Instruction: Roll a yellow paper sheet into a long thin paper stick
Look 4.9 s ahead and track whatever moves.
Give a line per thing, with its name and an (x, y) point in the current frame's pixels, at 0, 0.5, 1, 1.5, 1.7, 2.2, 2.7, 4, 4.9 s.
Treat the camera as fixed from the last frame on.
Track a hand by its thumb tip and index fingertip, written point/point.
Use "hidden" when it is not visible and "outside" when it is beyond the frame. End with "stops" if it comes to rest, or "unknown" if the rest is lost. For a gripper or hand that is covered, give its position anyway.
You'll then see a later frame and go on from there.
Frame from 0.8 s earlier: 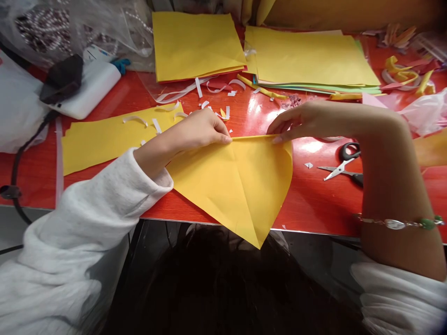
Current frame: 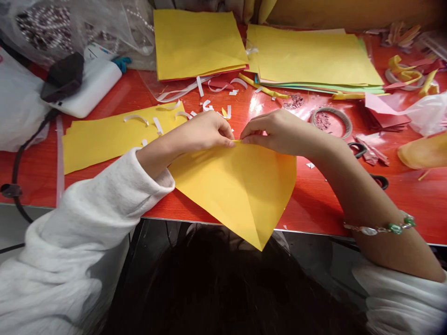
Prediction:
left hand: (233, 144)/(229, 147) (234, 144)/(230, 147) (235, 143)/(228, 148) (234, 142)/(227, 148) (230, 142)/(226, 146) (230, 142)/(226, 145) (227, 143)/(225, 145) (240, 135)/(237, 139) (241, 126)/(241, 126)
right hand: (248, 138)/(242, 145) (247, 139)/(241, 146) (246, 139)/(242, 143) (255, 140)/(251, 143) (280, 136)/(275, 140) unknown

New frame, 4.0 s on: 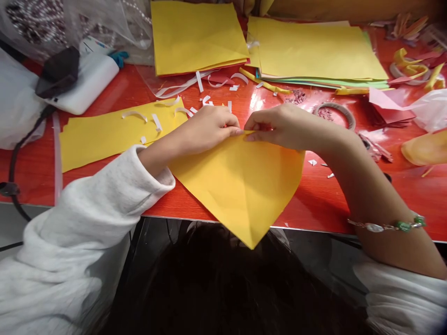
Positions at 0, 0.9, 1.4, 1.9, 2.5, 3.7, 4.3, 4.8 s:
yellow paper sheet rolled into a stick: (243, 181) (240, 186) (242, 194) (248, 201) (248, 201) (242, 199) (245, 196) (242, 191)
left hand: (241, 131)/(238, 136) (242, 122)/(242, 122) (239, 124)/(240, 123) (239, 127)/(241, 126) (237, 128)/(237, 130) (236, 132)/(234, 135) (234, 133)/(231, 139) (234, 135)/(231, 140)
right hand: (249, 138)/(248, 139) (249, 121)/(251, 132) (253, 119)/(245, 128) (246, 123)/(245, 127) (247, 124)/(244, 129) (246, 127)/(240, 132) (245, 130)/(242, 134) (246, 132)/(245, 134)

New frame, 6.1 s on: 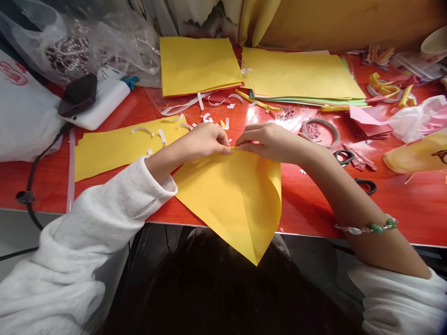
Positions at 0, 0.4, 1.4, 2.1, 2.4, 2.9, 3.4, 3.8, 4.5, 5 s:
yellow paper sheet rolled into a stick: (234, 195) (233, 194) (232, 188) (231, 186) (235, 181) (236, 181) (235, 179) stops

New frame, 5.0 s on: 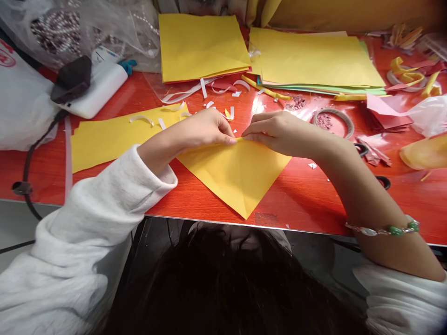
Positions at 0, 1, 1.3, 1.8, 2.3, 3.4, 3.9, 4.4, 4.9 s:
right hand: (249, 135)/(242, 142) (247, 140)/(243, 144) (250, 140)/(245, 145) (287, 141)/(286, 147) unknown

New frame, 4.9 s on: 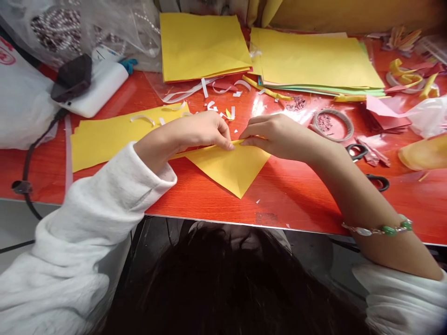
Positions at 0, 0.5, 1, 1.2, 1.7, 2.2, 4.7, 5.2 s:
yellow paper sheet rolled into a stick: (233, 163) (234, 161) (235, 159) (234, 159) (233, 156) (235, 155) (237, 147) (237, 146)
right hand: (243, 141)/(242, 145) (246, 137)/(244, 143) (245, 136)/(244, 140) (245, 139)/(240, 144) (247, 136)/(244, 144) stops

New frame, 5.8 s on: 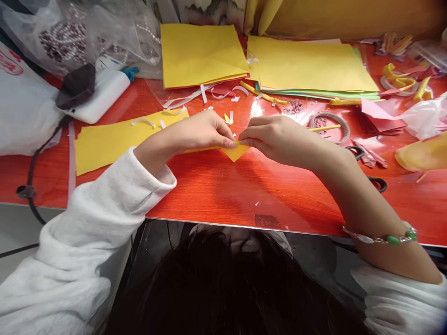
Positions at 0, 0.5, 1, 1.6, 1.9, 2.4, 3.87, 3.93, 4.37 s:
yellow paper sheet rolled into a stick: (236, 147) (260, 117) (321, 42) (446, 39) (446, 40) (332, 87) (322, 56) (334, 39) (297, 76)
thin roll of tape: (329, 128) (329, 128) (329, 128) (329, 128) (336, 115) (307, 135) hidden hidden (289, 110)
left hand: (235, 144)/(232, 149) (200, 43)/(201, 53) (230, 114)/(229, 118) (292, 125)/(299, 120) (328, 116)/(320, 118) (301, 121)/(304, 122) (253, 77)/(286, 67) (262, 25)/(284, 6) (292, 84)/(302, 84)
right hand: (245, 139)/(240, 144) (272, 117)/(263, 128) (323, 58)/(313, 67) (421, 62)/(427, 56) (417, 72)/(396, 78) (339, 120)/(315, 132) (321, 99)/(301, 109) (331, 90)/(309, 97) (308, 106)/(293, 116)

